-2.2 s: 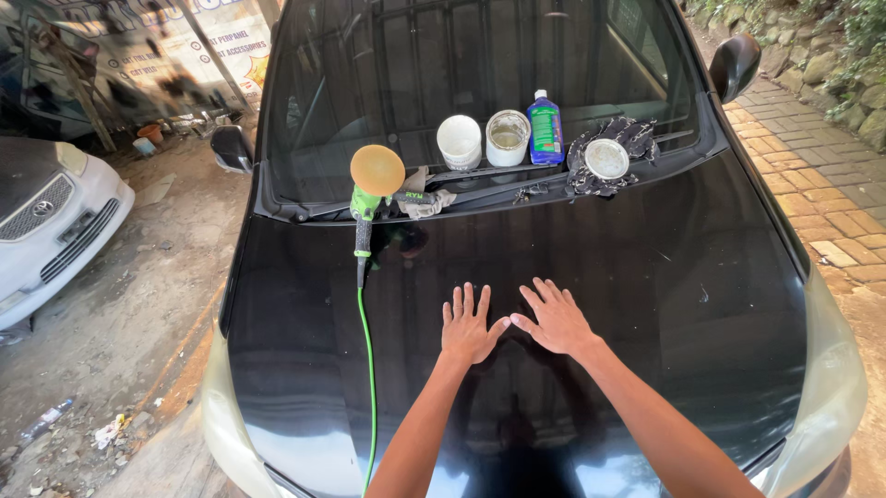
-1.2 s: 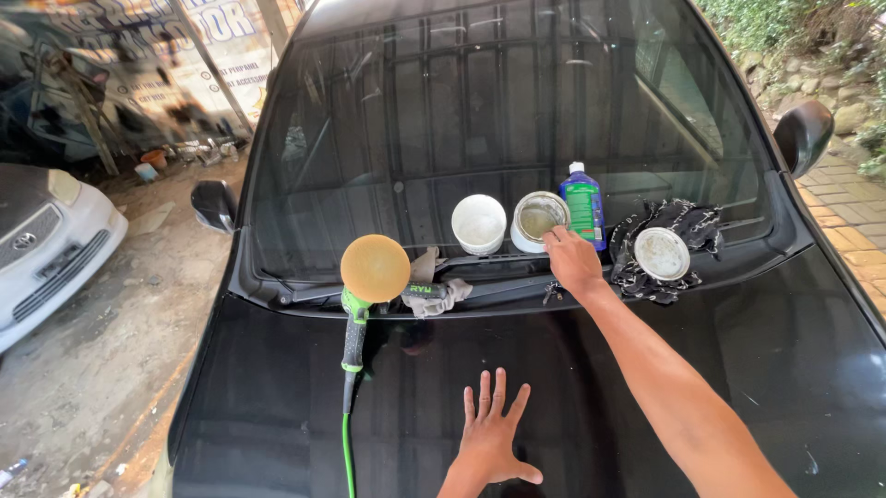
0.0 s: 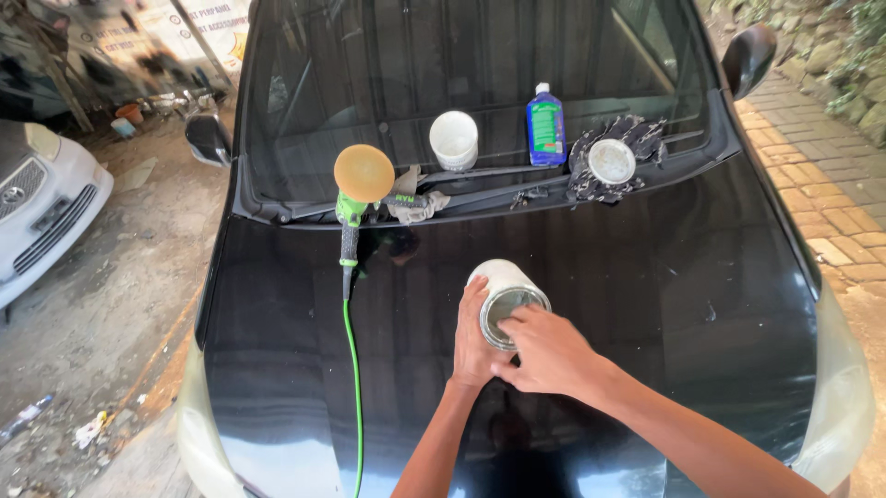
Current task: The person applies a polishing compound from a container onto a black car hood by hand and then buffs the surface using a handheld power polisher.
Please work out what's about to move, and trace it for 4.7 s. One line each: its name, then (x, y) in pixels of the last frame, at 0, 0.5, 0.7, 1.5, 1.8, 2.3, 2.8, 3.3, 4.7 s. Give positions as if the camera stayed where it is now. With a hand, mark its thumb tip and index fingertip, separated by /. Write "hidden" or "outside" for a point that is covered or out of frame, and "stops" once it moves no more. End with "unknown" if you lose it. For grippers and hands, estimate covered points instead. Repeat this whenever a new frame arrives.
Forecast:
open white metal can of polishing compound: (507, 303) (514, 320) (511, 333) (518, 340) (522, 350) (517, 344) (530, 343) (523, 350) (687, 292)
left hand: (522, 332)/(486, 290) (519, 342)/(498, 304) (527, 358)/(491, 311) (531, 373)/(499, 321) (526, 377)/(505, 321) (525, 370)/(496, 321) (534, 370)/(509, 318) (530, 375)/(505, 322) (706, 310)/(669, 269)
right hand: (504, 369)/(510, 331) (494, 391)/(485, 341) (521, 410)/(510, 374) (486, 390)/(473, 353) (531, 423)/(514, 382) (514, 415)/(502, 379) (520, 414)/(496, 373) (511, 429)/(497, 392) (683, 275)/(696, 245)

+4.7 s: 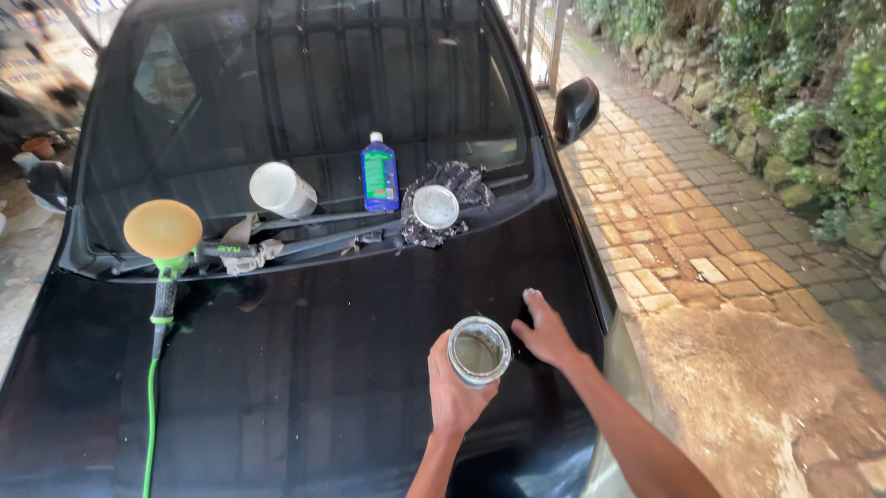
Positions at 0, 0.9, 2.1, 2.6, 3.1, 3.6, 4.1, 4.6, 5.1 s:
open white metal can of polishing compound: (478, 351) (462, 295) (470, 267) (483, 272) (490, 289) (457, 319) (462, 329) (454, 331) (444, 323)
left hand: (496, 369)/(454, 329) (482, 318)/(439, 275) (489, 289)/(448, 249) (502, 293)/(463, 253) (511, 312)/(469, 267) (484, 337)/(431, 301) (487, 352)/(436, 310) (480, 347)/(428, 312) (470, 340)/(419, 304)
right hand: (514, 322)/(528, 290) (507, 280)/(529, 246) (503, 245)/(526, 213) (536, 277)/(563, 240) (511, 394)/(552, 348) (489, 406)/(500, 351) (528, 407)/(565, 366) (477, 305)/(489, 264) (521, 231)/(544, 206)

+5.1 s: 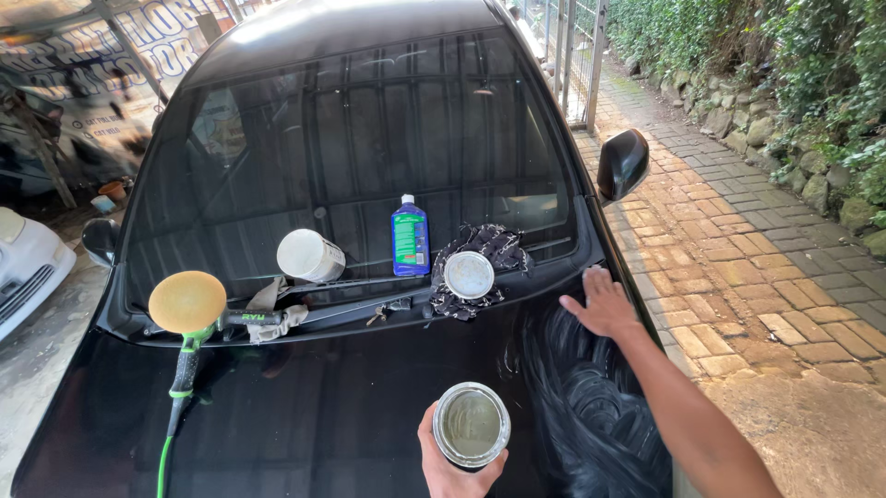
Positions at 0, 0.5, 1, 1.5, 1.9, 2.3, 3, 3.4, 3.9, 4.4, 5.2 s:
open white metal can of polishing compound: (471, 425) (483, 432) (505, 461) outside outside outside (445, 452) (435, 457) (503, 467) (513, 496) outside
left hand: (501, 450)/(441, 399) (517, 464)/(452, 408) (538, 497)/(474, 428) outside/(507, 468) outside/(521, 478) outside/(506, 468) (475, 470)/(415, 426) (467, 473)/(403, 428) (532, 493)/(471, 434) outside/(480, 456) outside/(485, 477)
right hand: (563, 298)/(590, 268) (571, 417)/(621, 379) outside/(591, 466) outside outside outside/(526, 489) (497, 346)/(511, 304) (492, 360)/(516, 321) (539, 430)/(589, 390) outside/(638, 465) outside

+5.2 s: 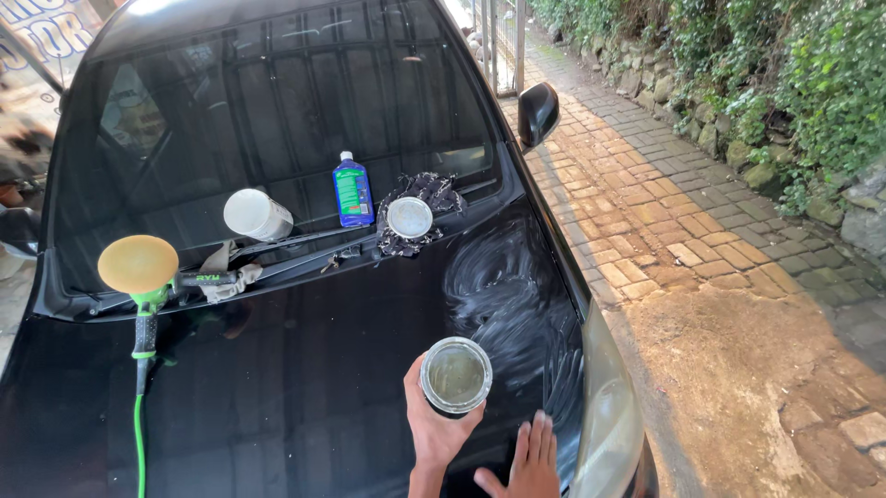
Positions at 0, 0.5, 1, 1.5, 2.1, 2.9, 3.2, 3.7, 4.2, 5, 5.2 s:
open white metal can of polishing compound: (455, 376) (457, 389) (450, 410) (401, 453) (346, 464) (300, 286) (334, 222) (348, 228) (346, 243) stops
green and black power polisher with orange pad: (145, 292) (145, 292) (145, 292) (145, 292) (145, 292) (145, 292) (145, 292) (181, 283) (192, 284) (213, 361) (235, 396)
left hand: (481, 396)/(429, 356) (485, 409)/(428, 368) (477, 434)/(424, 391) (430, 465)/(367, 444) (373, 486)/(305, 457) (228, 418)/(152, 392) (185, 343)/(114, 327) (190, 319)/(170, 324) (206, 327)/(192, 331) (242, 396)/(238, 396) (264, 435)/(262, 431)
right hand: (477, 470)/(530, 419) (496, 480)/(491, 437) (485, 494)/(476, 431) (471, 480)/(457, 425) outside/(376, 404) (286, 304)/(313, 255) (318, 231)/(350, 192) (338, 248)/(364, 200) (309, 255)/(322, 200) (309, 294)/(323, 264) (306, 306)/(314, 278)

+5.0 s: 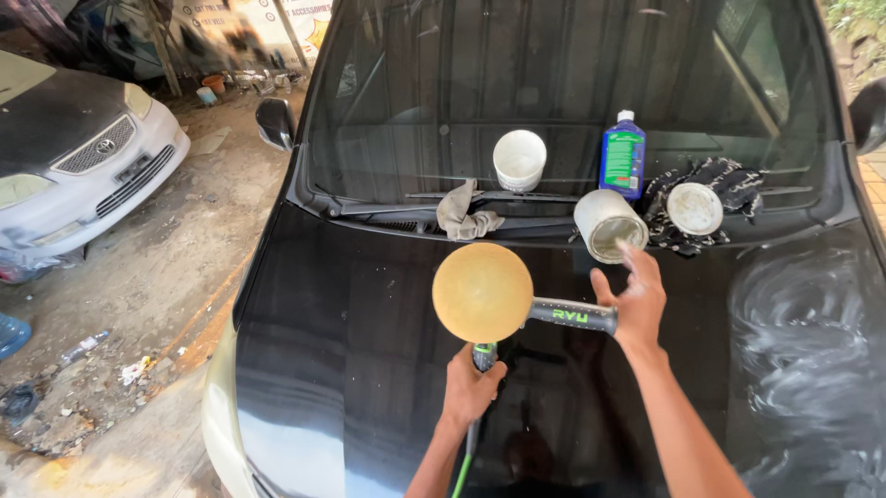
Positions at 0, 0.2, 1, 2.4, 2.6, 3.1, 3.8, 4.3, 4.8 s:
green and black power polisher with orange pad: (483, 318) (517, 369) (728, 485) outside outside outside outside outside outside
left hand: (500, 364)/(493, 361) (534, 421)/(528, 414) outside outside outside outside outside outside/(857, 472) outside/(856, 462)
right hand: (595, 275)/(621, 246) (686, 310)/(708, 278) outside outside outside outside outside outside outside

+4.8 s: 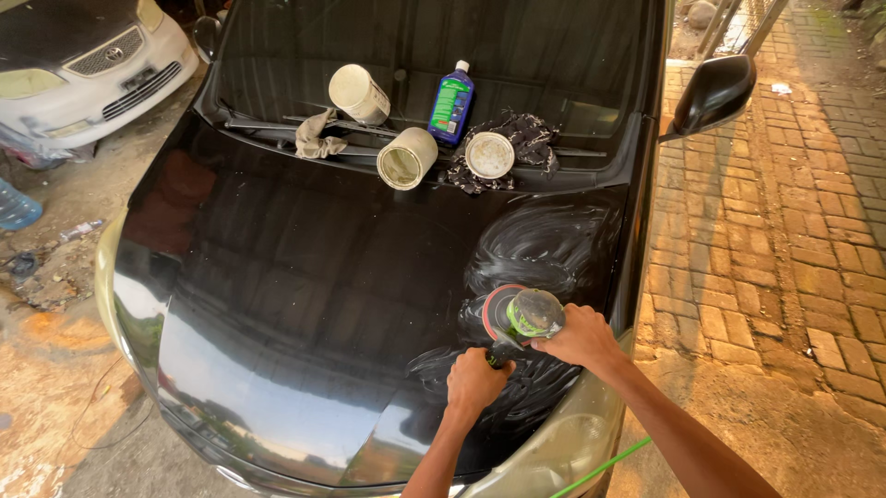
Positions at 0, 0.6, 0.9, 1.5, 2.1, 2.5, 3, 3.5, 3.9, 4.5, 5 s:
green and black power polisher with orange pad: (523, 314) (485, 313) (498, 309) (490, 297) (518, 241) (522, 212) (497, 258) (480, 305) (510, 259) (521, 217) (545, 196)
left hand: (513, 364)/(495, 365) (473, 361)/(455, 363) (485, 360)/(465, 362) (472, 345)/(454, 354) (506, 280)/(476, 290) (511, 249)/(484, 263) (488, 299)/(461, 316) (474, 352)/(450, 368) (498, 301)/(476, 318) (506, 256)/(479, 267) (525, 233)/(497, 237)
right hand: (533, 346)/(557, 326) (500, 343)/(516, 333) (512, 338)/(536, 329) (517, 322)/(532, 305) (547, 260)/(559, 244) (555, 230)/(563, 217) (530, 277)/(539, 260) (516, 322)/(523, 301) (542, 278)/(552, 264) (550, 236)/(558, 225) (572, 216)/(581, 208)

